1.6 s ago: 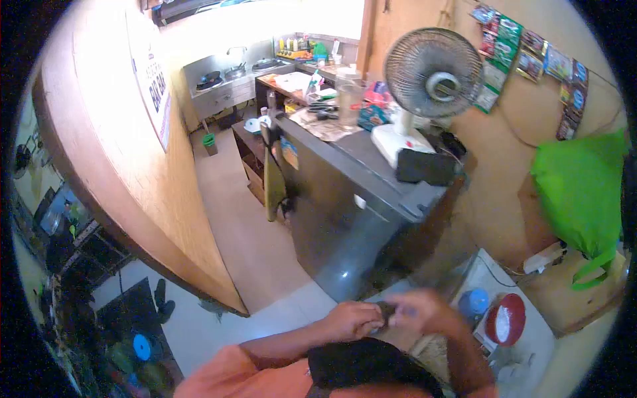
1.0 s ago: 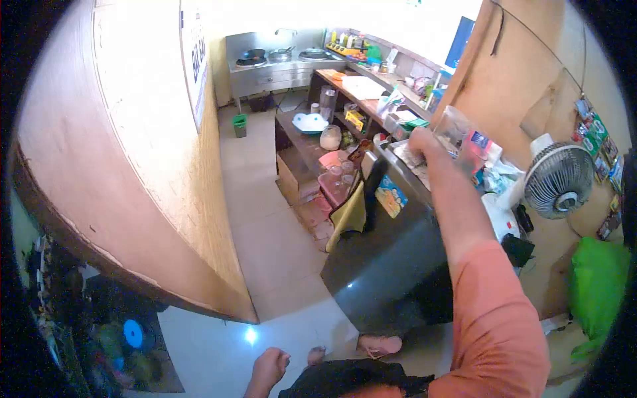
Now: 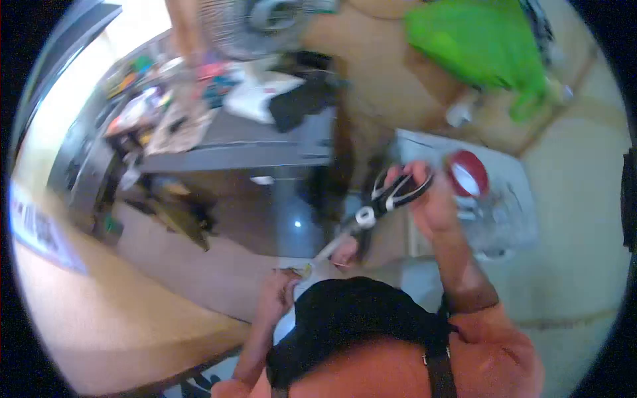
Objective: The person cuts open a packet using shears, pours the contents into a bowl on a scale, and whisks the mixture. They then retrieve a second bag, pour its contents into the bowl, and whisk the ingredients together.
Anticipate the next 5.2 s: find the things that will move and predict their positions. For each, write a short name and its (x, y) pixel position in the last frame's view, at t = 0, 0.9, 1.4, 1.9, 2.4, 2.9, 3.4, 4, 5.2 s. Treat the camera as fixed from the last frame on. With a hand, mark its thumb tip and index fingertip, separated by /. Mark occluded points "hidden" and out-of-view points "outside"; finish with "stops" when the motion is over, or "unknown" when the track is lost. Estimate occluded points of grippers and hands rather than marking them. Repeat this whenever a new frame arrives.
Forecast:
black-handled kitchen shears: (370, 213) (494, 256) (493, 258) (504, 235) (496, 222) (478, 205) (509, 199) (532, 212) (523, 219)
white and yellow powder packet: (311, 274) (462, 223) (452, 223) (460, 219) (462, 217) (468, 216) (472, 213) (493, 198) (489, 205)
left hand: (295, 280)/(296, 278) (457, 219)/(460, 218) (457, 211)/(455, 211) (469, 209)/(469, 208) (461, 208)/(462, 207) (470, 211)/(469, 210) (474, 228)/(475, 209) (495, 209)/(490, 190) (491, 212)/(485, 198)
right hand: (418, 165)/(412, 169) (496, 271)/(491, 263) (491, 277)/(486, 264) (502, 251)/(502, 234) (483, 238)/(488, 224) (473, 215)/(478, 202) (496, 203)/(500, 190) (526, 231)/(527, 202) (520, 234)/(510, 220)

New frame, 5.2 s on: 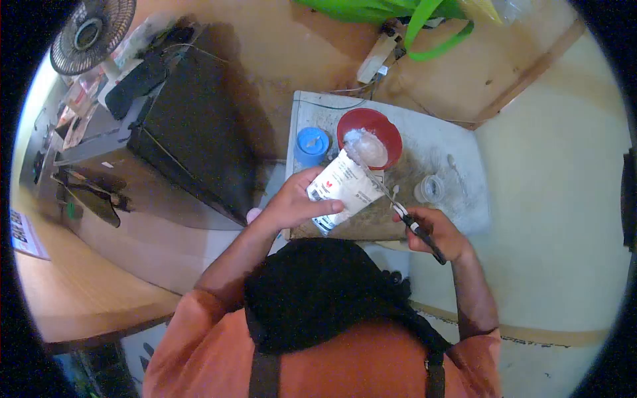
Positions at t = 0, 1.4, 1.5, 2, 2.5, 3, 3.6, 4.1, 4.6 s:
black-handled kitchen shears: (408, 221) (390, 215) (390, 214) (385, 212) (383, 207) (379, 203) (378, 201) (383, 199) (385, 196)
right hand: (404, 244)/(398, 216) (384, 239)/(385, 214) (384, 238)/(385, 216) (378, 234)/(380, 207) (374, 233)/(377, 205) (368, 225)/(373, 199) (366, 222)/(369, 195) (370, 223)/(373, 198) (373, 219)/(381, 196)

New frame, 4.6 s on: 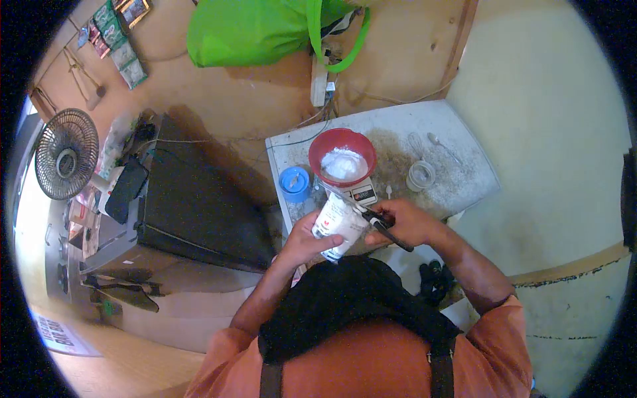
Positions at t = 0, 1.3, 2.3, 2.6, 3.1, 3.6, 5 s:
black-handled kitchen shears: (371, 218) (400, 206) (351, 217) stops
white and yellow powder packet: (340, 225) (334, 219) (320, 222) (321, 228) (322, 244) (324, 258) (331, 243)
left hand: (341, 238)/(339, 215) (339, 231)/(334, 206) (326, 234)/(312, 215) (328, 237)/(317, 217) (337, 249)/(329, 222) (332, 230)/(333, 234) (323, 283)/(347, 219)
right hand: (369, 241)/(371, 217) (394, 224)/(393, 200) (352, 217)/(350, 204) (343, 226)/(343, 218) (341, 240)/(338, 232) (341, 243)/(338, 243) (351, 241)/(349, 235)

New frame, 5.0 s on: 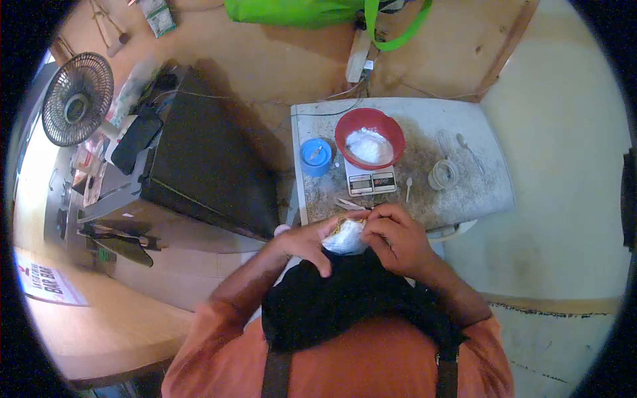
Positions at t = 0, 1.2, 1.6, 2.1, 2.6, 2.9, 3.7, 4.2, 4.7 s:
white and yellow powder packet: (345, 236) (350, 214) (335, 206) (344, 137) (353, 136) stops
left hand: (329, 277)/(365, 213) (361, 231)/(355, 200) (351, 214)/(334, 192) (356, 145)/(353, 131) (363, 141)/(357, 130) stops
right hand: (367, 239)/(366, 232) (368, 225)/(372, 214) (414, 207)/(416, 201) (410, 233)/(414, 225) (436, 226)/(440, 219) (429, 232)/(433, 225) (427, 231)/(432, 224) (540, 207)/(546, 191) (590, 251)/(593, 234)

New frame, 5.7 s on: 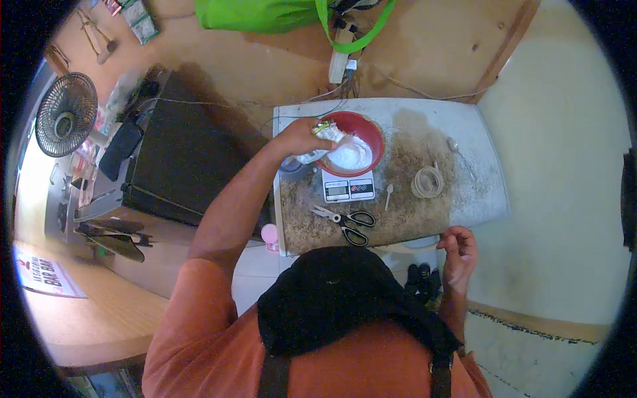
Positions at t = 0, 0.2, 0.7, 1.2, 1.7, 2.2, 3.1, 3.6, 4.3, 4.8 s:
left hand: (336, 146)/(326, 132) (332, 148)/(326, 137) (332, 150)/(325, 139) (335, 143)/(329, 131) (335, 142)/(326, 130) (337, 144)/(329, 129) (340, 149)/(332, 138) (341, 151)/(329, 139) (336, 135)/(325, 123) (332, 133)/(324, 122)
right hand: (449, 234)/(451, 228) (448, 235)/(450, 229) (446, 236)/(448, 229) (444, 234)/(447, 229) (443, 234)/(445, 228) (426, 249)/(426, 232) (393, 256)/(398, 242) (396, 256)/(401, 241) (393, 256)/(397, 241) (390, 254)/(394, 238)

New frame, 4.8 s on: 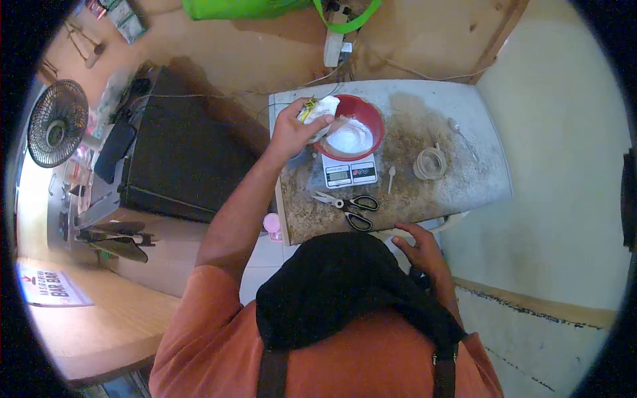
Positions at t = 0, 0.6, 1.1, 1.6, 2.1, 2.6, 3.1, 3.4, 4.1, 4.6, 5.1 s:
white and yellow powder packet: (318, 114) (313, 116) (264, 179) (280, 239) (241, 289) (235, 293) (291, 257) (309, 238) (292, 251) (279, 236) (298, 208)
small white plastic spoon: (391, 177) (391, 177) (391, 177) (392, 174) (390, 173) (388, 175) (402, 175) (386, 133) (351, 132) (351, 129) (324, 169)
left hand: (331, 116)/(322, 105) (326, 119)/(315, 105) (282, 184)/(253, 155) (307, 240)/(258, 217) (263, 285)/(217, 266) (254, 298)/(217, 271) (311, 271)/(286, 234) (330, 250)/(297, 215) (313, 258)/(281, 239) (298, 243)/(273, 222) (315, 222)/(295, 189)
right hand: (395, 239)/(399, 222) (393, 237)/(398, 224) (387, 232)/(390, 216) (387, 178)/(393, 176) (390, 176)/(394, 177) (384, 178)/(388, 170) (398, 172)/(396, 177) (392, 130)/(388, 128) (356, 127)/(352, 127) (355, 124)/(351, 124) (328, 161)/(325, 161)

